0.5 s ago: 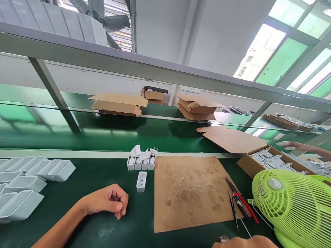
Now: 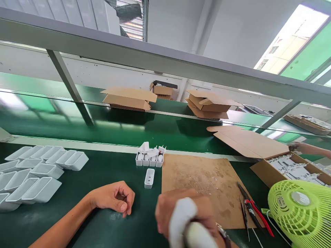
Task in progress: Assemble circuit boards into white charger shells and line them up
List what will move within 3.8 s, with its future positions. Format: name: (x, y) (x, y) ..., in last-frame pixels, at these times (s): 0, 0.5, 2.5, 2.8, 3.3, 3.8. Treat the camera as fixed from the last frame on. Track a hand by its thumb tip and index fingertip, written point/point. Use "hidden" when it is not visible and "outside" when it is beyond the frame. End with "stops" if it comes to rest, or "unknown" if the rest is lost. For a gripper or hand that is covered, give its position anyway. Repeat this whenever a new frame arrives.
bunch of white chargers with plug caps: (150, 156) (150, 156) (150, 159) (151, 159) (158, 133) (153, 134)
left hand: (125, 210)/(127, 215) (126, 192)/(121, 202) (137, 169)/(136, 156) (136, 164)/(140, 155) (145, 131)/(149, 131) (141, 127)/(146, 130)

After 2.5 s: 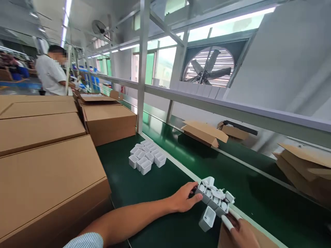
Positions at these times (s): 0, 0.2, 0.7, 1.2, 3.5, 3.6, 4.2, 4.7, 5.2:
bunch of white chargers with plug caps: (214, 197) (215, 197) (229, 176) (220, 172) (206, 155) stops
white charger shell: (207, 219) (207, 219) (207, 219) (207, 219) (216, 199) stops
left hand: (203, 196)/(200, 183) (202, 190)/(204, 186) (217, 166)/(218, 168) (212, 160)/(213, 165) (218, 212)/(216, 188) (218, 212)/(217, 188) (214, 184)/(215, 189) (221, 237)/(217, 239) (217, 242)/outside
right hand: (226, 216)/(223, 208) (223, 214)/(222, 202) (234, 190)/(235, 180) (227, 185)/(226, 176) outside (237, 241)/outside (218, 225)/(215, 218) (216, 231)/(211, 223) (214, 232)/(213, 235)

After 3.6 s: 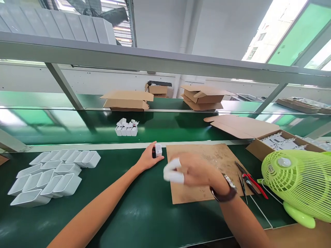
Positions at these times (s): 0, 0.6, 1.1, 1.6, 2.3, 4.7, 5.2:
left hand: (163, 157)/(157, 142) (152, 142)/(156, 144) (167, 171)/(166, 174) (166, 176)/(171, 178) (169, 173)/(170, 177) unknown
right hand: (168, 172)/(170, 177) (165, 164)/(162, 162) (165, 168)/(162, 167) (165, 170)/(165, 171) (161, 174)/(165, 170) (162, 172)/(165, 167) (163, 173)/(165, 166)

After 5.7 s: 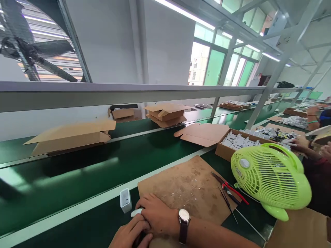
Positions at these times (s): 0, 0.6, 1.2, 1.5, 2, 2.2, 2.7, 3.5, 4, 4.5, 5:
left hand: (151, 232)/(150, 232) outside outside outside outside outside outside/(154, 247) (152, 234)/(153, 210) (146, 228)/(148, 215) (143, 220)/(144, 225) (138, 229)/(138, 236)
right hand: (139, 230)/(141, 218) (143, 219)/(137, 223) (152, 217)/(139, 217) (151, 217)/(139, 217) (150, 217)/(140, 219) (150, 217)/(141, 219) (147, 218)/(139, 217) (139, 220)/(136, 217) (139, 219)/(137, 220) (140, 217)/(136, 220) (143, 219)/(140, 224)

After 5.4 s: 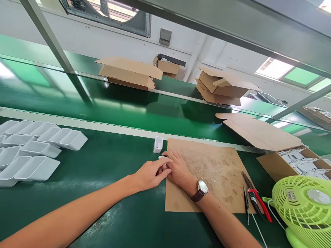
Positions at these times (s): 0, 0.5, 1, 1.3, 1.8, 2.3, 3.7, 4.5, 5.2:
left hand: (168, 169)/(172, 165) (171, 181)/(171, 182) (164, 163)/(162, 169) (172, 181)/(172, 181) (169, 170)/(166, 174) (171, 179)/(172, 179) (164, 178)/(164, 183) (171, 183)/(169, 183) (169, 182)/(168, 183)

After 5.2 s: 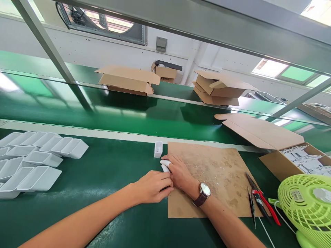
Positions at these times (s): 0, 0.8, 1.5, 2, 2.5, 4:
circuit board with white plug cap: hidden hidden hidden (239, 135) (239, 135) (174, 163)
left hand: (171, 186)/(169, 188) (171, 186)/(170, 188) (170, 186)/(169, 188) (170, 185)/(169, 189) (172, 186)/(169, 186) (158, 153)/(154, 138)
right hand: (168, 167)/(160, 166) (167, 164)/(162, 163) (168, 163)/(164, 152) (166, 166)/(162, 160) (164, 166)/(163, 158) (167, 148)/(167, 149)

